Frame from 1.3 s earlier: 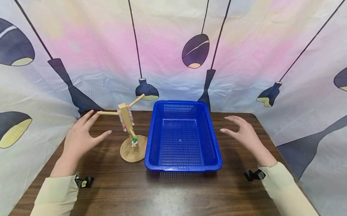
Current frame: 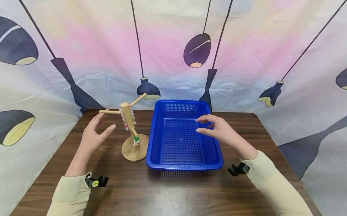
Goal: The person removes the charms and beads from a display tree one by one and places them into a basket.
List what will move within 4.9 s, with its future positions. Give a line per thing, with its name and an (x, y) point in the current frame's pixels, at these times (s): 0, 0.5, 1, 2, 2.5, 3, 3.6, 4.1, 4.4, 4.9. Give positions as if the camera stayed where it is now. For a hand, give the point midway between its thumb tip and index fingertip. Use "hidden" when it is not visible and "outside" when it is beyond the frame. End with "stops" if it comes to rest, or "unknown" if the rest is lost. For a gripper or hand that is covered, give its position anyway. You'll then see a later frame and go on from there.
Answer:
left hand: (105, 118) (108, 115) (108, 113) (109, 110) stops
right hand: (192, 126) (179, 126) (164, 125) (144, 123) (137, 126) (135, 127) (132, 128) stops

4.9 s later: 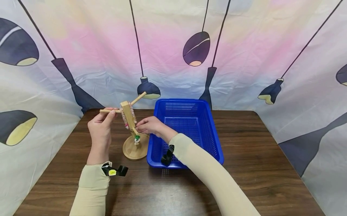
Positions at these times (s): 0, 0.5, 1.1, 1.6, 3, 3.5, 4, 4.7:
green and white charm keychain: (137, 139) (137, 138) (137, 139) (137, 140) (138, 142) (139, 143) stops
right hand: (132, 128) (132, 128) (132, 129) (132, 130) (133, 133) stops

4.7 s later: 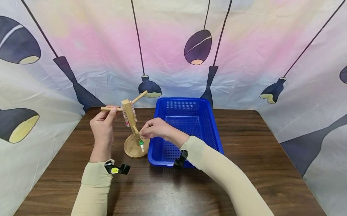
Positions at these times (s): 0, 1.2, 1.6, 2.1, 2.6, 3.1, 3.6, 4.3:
green and white charm keychain: (142, 143) (147, 139) (151, 137) (157, 135) (163, 136) (168, 137) (169, 140) (171, 143)
right hand: (135, 134) (142, 129) (145, 127) (153, 125) (158, 127) (164, 128) (165, 132) (167, 135)

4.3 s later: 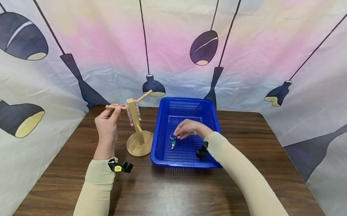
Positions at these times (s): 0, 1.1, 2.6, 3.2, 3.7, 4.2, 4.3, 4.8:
right hand: (170, 135) (169, 130) (173, 127) stops

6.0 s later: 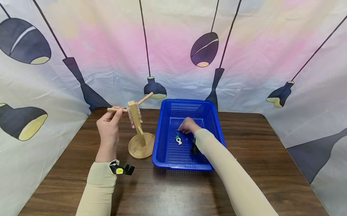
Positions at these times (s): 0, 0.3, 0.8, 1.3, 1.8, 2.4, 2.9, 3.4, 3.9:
right hand: (175, 131) (174, 130) (173, 122) (168, 110) (164, 101) (157, 95) (150, 92) (146, 92) (146, 94)

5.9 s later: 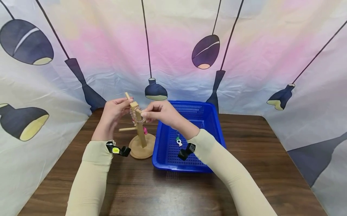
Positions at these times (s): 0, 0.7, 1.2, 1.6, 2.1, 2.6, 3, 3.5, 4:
left hand: (128, 98) (130, 99) (121, 96) (111, 112) (120, 123) (123, 125) stops
right hand: (138, 114) (134, 118) (134, 119) (134, 119) (133, 119) (134, 119) (133, 119) (132, 118) (134, 106)

